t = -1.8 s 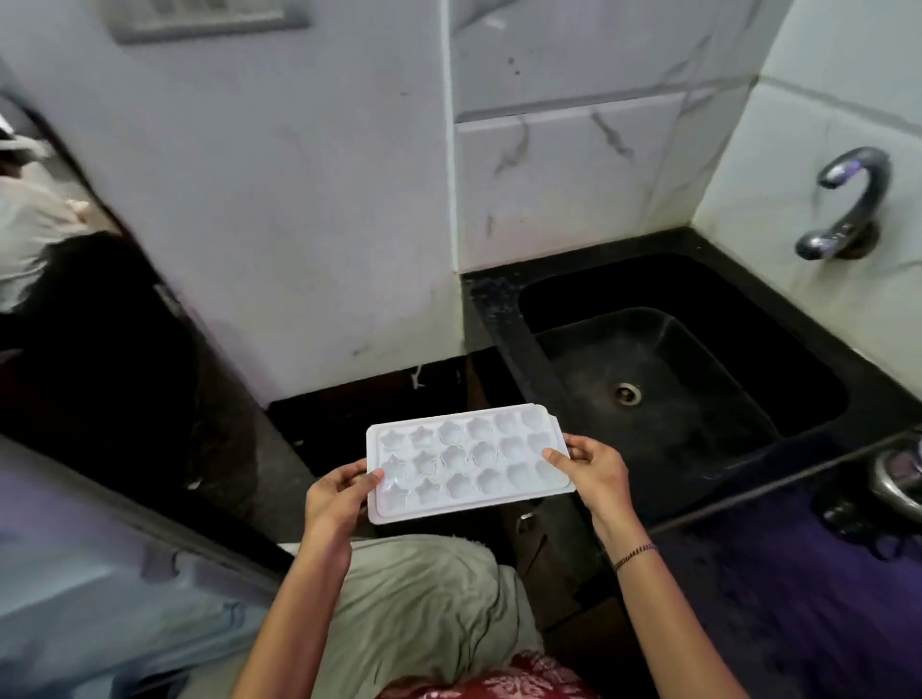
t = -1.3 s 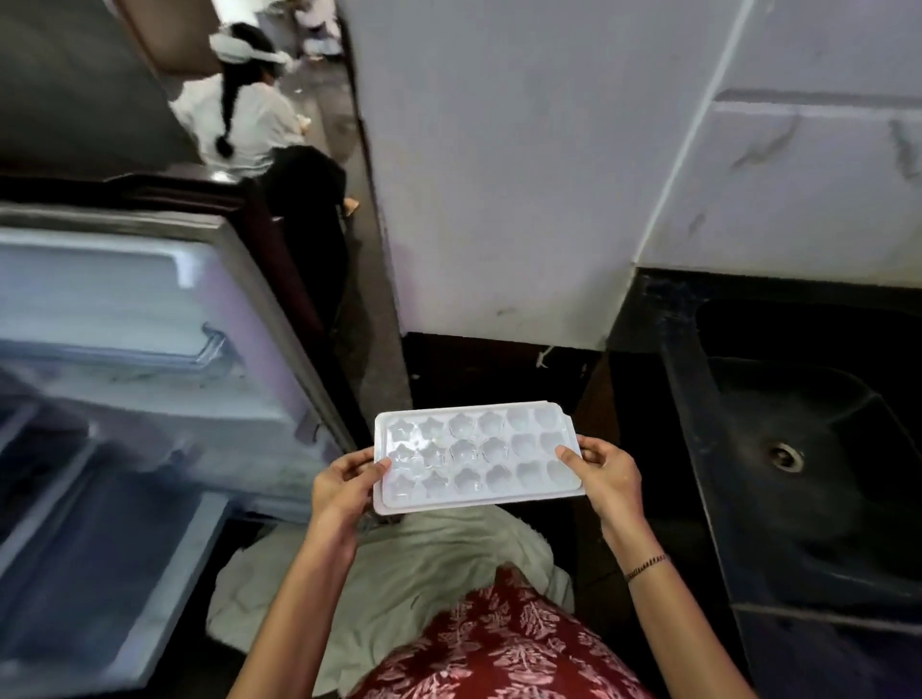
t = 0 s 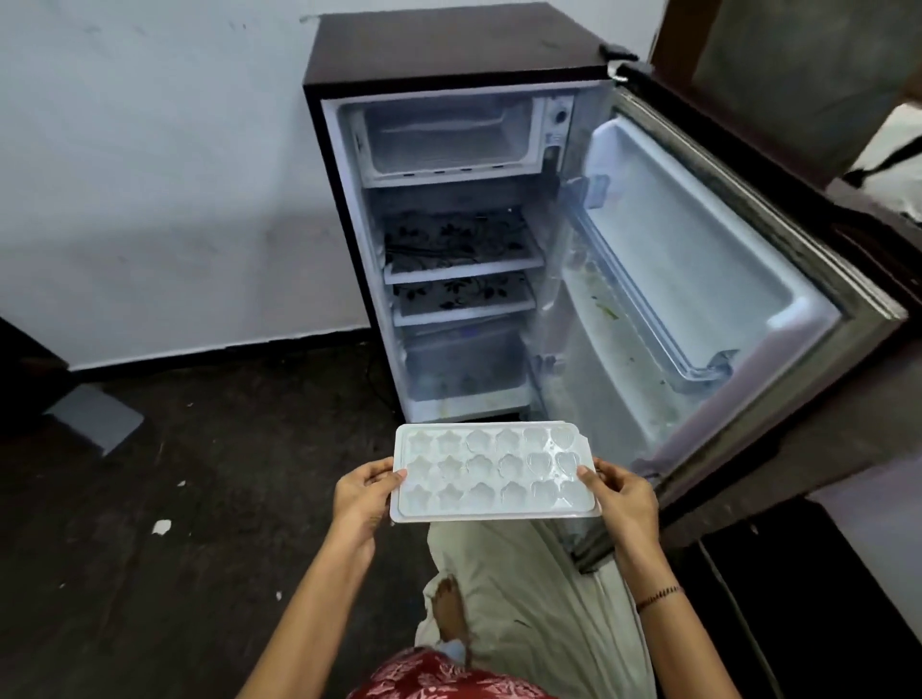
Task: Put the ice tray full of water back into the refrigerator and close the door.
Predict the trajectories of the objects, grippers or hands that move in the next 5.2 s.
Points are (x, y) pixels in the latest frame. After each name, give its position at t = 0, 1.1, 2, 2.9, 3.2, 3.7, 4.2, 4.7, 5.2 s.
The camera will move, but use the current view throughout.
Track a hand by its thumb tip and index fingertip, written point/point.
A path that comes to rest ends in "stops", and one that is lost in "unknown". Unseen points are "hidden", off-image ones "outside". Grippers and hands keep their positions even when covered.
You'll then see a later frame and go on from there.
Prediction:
white plastic ice tray: (494, 470) (460, 254) (459, 170) (456, 149) (453, 143) (451, 135) (444, 138) stops
left hand: (404, 476)/(400, 464) (395, 240)/(387, 241) (397, 158)/(404, 152) (446, 173)/(432, 151) (442, 157)/(428, 141) (442, 153)/(430, 135) (446, 166)/(428, 154) (454, 216)/(432, 202) (561, 259)/(527, 233)
right hand: (578, 469)/(587, 462) (529, 228)/(529, 224) (516, 160)/(512, 157) (477, 177)/(489, 154) (474, 159)/(483, 143) (464, 158)/(467, 137) (466, 170)/(470, 158) (482, 214)/(487, 199) (620, 237)/(615, 195)

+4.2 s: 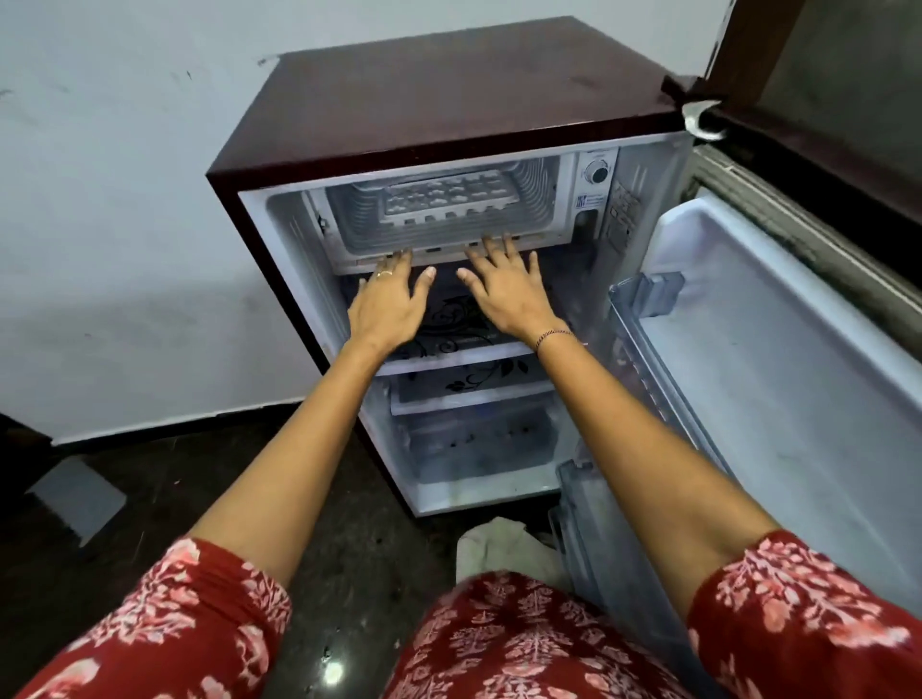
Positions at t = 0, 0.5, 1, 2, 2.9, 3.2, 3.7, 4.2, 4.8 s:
maroon refrigerator door: (749, 418) (749, 418) (749, 418) outside outside (624, 687) (526, 461) (491, 355) (488, 322)
left hand: (431, 267)/(407, 244) (430, 392)/(400, 352) (651, 647)/(562, 524) unknown
right hand: (462, 267)/(469, 243) (478, 384)/(489, 339) outside/(799, 522) unknown

